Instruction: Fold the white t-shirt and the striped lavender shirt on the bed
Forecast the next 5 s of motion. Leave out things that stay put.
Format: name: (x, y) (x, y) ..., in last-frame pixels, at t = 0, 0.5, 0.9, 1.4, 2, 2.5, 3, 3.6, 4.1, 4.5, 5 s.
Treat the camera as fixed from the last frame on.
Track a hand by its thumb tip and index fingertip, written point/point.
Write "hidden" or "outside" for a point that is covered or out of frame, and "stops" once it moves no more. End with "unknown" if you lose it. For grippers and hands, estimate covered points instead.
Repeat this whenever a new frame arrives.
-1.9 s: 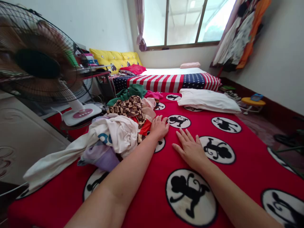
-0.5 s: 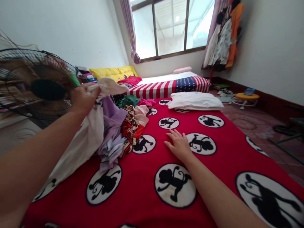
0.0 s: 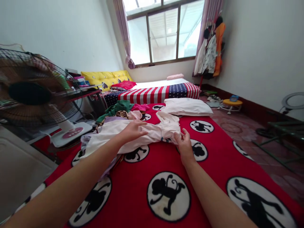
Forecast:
white t-shirt: (147, 133) (155, 130) (171, 156) (169, 155) (165, 157) (165, 160) (166, 158) (167, 157) (167, 154) (168, 147) (168, 150)
left hand: (149, 134)/(149, 124) (147, 137)/(151, 127) (167, 131)/(167, 134) (156, 126)/(153, 117) (144, 123)/(140, 117) (167, 140)/(162, 145) (152, 144)/(152, 144) (157, 137)/(158, 131) (152, 132)/(152, 128) (148, 118)/(145, 114) (158, 134)/(162, 129)
right hand: (174, 133)/(182, 127) (174, 132)/(175, 128) (201, 127)/(185, 126) (203, 125)/(189, 126) (189, 127)/(188, 125) (182, 141)/(183, 139) (230, 134)/(245, 130) (202, 126)/(203, 128) (220, 123)/(217, 123) (202, 122)/(212, 113) (183, 133)/(184, 129)

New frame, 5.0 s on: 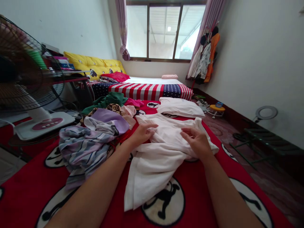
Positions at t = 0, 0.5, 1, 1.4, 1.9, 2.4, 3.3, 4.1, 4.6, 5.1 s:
white t-shirt: (162, 149) (163, 151) (172, 144) (173, 145) (172, 143) (171, 143) (165, 171) (160, 178) (166, 170) (176, 160)
left hand: (154, 132)/(159, 128) (153, 141)/(158, 140) (136, 119)/(137, 118) (160, 155)/(161, 153) (156, 175)/(165, 163) (155, 172)/(158, 170) (138, 164)/(139, 153) (113, 187)/(121, 179) (173, 146)/(171, 133) (172, 146)/(168, 135)
right hand: (180, 133)/(181, 129) (174, 146)/(171, 146) (253, 130)/(230, 124) (202, 126)/(201, 122) (182, 155)/(178, 144) (185, 150)/(186, 144) (185, 147)/(185, 147) unknown

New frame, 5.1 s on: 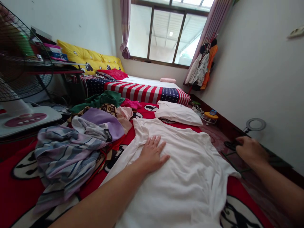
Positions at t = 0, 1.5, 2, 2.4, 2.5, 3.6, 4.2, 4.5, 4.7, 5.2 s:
white t-shirt: (173, 172) (161, 166) (163, 165) (163, 162) (162, 164) (161, 162) (162, 163) (162, 166) (163, 167) (164, 176)
left hand: (170, 156)/(166, 142) (146, 119)/(143, 113) (151, 122)/(149, 122) (146, 117)/(146, 115) (146, 120)/(146, 117) (152, 120)/(152, 119) (160, 132)/(152, 122) unknown
right hand: (235, 146)/(232, 141) (188, 129)/(191, 124) (185, 128)/(187, 125) (186, 125)/(189, 121) (183, 128)/(187, 123) (171, 129)/(170, 128) (176, 128)/(182, 125) (178, 128)/(185, 126) (178, 128)/(185, 126) (183, 146)/(186, 139)

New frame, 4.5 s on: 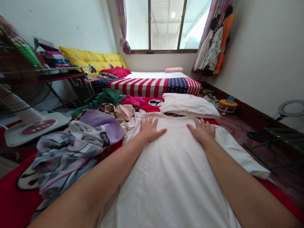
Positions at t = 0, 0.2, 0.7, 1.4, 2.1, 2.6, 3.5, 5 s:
white t-shirt: (172, 167) (173, 170) (175, 182) (173, 186) (173, 186) (178, 179) (182, 166) (174, 181)
right hand: (188, 123)/(196, 119) (188, 123)/(196, 119) (196, 145)/(199, 135) (197, 143)/(200, 134) (199, 144)/(200, 136) (231, 142)/(232, 136) (217, 127)/(218, 128) (203, 138)/(200, 128)

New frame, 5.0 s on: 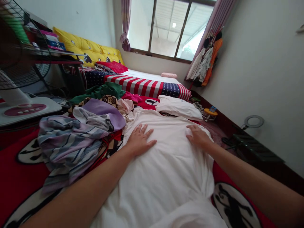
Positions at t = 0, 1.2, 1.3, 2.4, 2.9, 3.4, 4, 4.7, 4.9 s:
white t-shirt: (164, 166) (164, 186) (165, 191) (162, 188) (166, 188) (166, 186) (165, 167) (165, 160) (166, 160)
left hand: (156, 141)/(153, 130) (109, 167)/(119, 159) (109, 163)/(119, 156) (111, 177)/(112, 166) (104, 176)/(104, 174) (112, 160)/(114, 158) (127, 156)/(120, 147) (126, 157)/(120, 153) (127, 157)/(121, 154)

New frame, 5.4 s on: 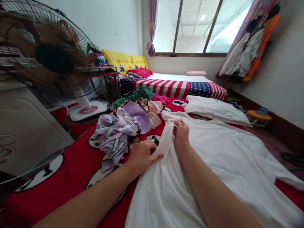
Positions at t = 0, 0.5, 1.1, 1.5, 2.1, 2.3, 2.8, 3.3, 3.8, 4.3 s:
left hand: (163, 154)/(156, 153) (146, 144)/(141, 154) (159, 147)/(157, 150) (154, 140)/(151, 143) (147, 151)/(146, 149) (144, 155)/(147, 153) (171, 126)/(176, 123) unknown
right hand: (174, 120)/(174, 119) (170, 120)/(170, 120) (168, 121)/(168, 122) (171, 121)/(173, 123) (164, 121)/(164, 121) (168, 120)/(168, 120) (180, 116)/(168, 117) (190, 121)/(180, 120) (189, 120)/(177, 120) (189, 121)/(178, 119)

